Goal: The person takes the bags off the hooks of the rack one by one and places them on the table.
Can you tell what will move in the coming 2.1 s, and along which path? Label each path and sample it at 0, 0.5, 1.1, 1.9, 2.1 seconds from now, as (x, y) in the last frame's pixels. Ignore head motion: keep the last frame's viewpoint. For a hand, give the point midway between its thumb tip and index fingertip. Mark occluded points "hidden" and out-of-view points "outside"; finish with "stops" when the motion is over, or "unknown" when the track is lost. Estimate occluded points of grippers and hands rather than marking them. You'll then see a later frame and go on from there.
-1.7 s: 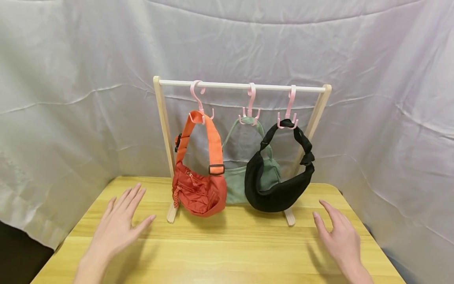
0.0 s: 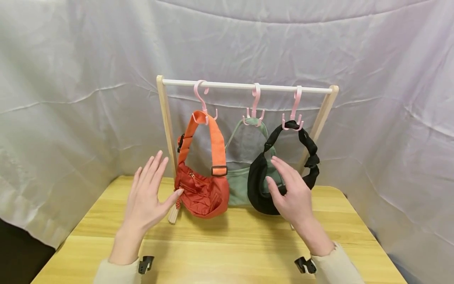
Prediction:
left hand: (177, 173) (182, 165) (180, 154) (186, 141) (188, 137)
right hand: (271, 169) (257, 154) (249, 137) (235, 116) (232, 111)

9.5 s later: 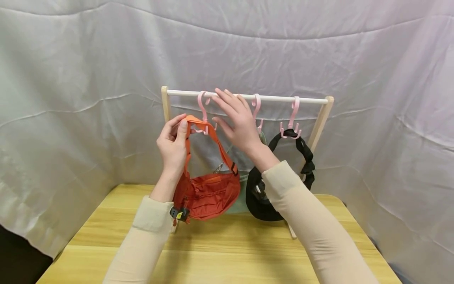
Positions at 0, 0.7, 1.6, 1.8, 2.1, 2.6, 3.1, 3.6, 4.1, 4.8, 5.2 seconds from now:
orange waist bag: (208, 195) (208, 196) (208, 195) (209, 195) (210, 194) (213, 192) (215, 192) (217, 191) (216, 196) (209, 202) (206, 204)
left hand: (187, 118) (186, 120) (185, 119) (185, 119) (185, 118) (187, 116) (189, 115) (190, 115) (191, 119) (191, 127) (188, 128)
right hand: (214, 108) (222, 133) (219, 139) (221, 136) (222, 133) (226, 130) (229, 128) (231, 127) (231, 136) (226, 153) (225, 165)

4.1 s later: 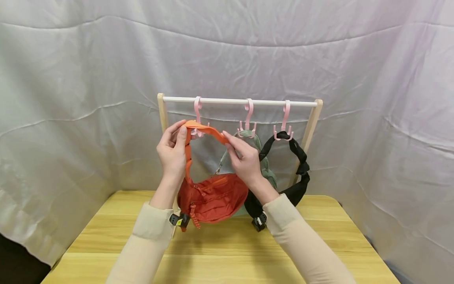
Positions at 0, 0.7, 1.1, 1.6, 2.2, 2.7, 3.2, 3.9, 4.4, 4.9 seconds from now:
orange waist bag: (212, 197) (205, 203) (202, 205) (200, 207) (198, 211) (200, 213) (202, 215) (205, 217) (208, 220) (212, 223)
left hand: (187, 124) (187, 131) (184, 132) (180, 135) (172, 140) (167, 145) (165, 152) (172, 166) (179, 179) (186, 189)
right hand: (226, 139) (221, 156) (221, 167) (223, 183) (223, 188) (228, 189) (234, 189) (241, 187) stops

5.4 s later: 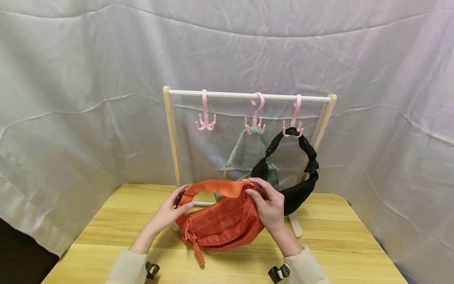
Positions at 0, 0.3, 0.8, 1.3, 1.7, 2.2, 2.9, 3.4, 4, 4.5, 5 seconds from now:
orange waist bag: (220, 221) (222, 219) (223, 218) (221, 217) (212, 218) (197, 224) (169, 231) (151, 233) (139, 230) (134, 232) (131, 235)
left hand: (193, 194) (189, 198) (188, 204) (183, 202) (172, 199) (154, 201) (129, 202) (115, 203) (107, 199) (104, 201) (104, 208)
right hand: (249, 184) (253, 184) (259, 182) (263, 184) (257, 190) (242, 202) (214, 213) (195, 219) (182, 216) (178, 215) (176, 218)

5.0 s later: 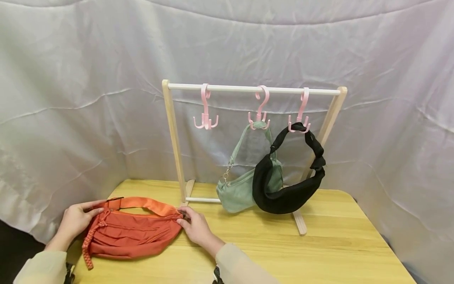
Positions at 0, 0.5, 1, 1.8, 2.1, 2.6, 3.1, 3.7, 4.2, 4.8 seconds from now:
left hand: (105, 204) (104, 208) (102, 208) (105, 211) (107, 210) (119, 208) (139, 207) (160, 204) (177, 195) (197, 187)
right hand: (178, 215) (178, 217) (179, 216) (178, 212) (180, 208) (191, 206) (201, 206) (217, 204) (231, 197) (250, 185)

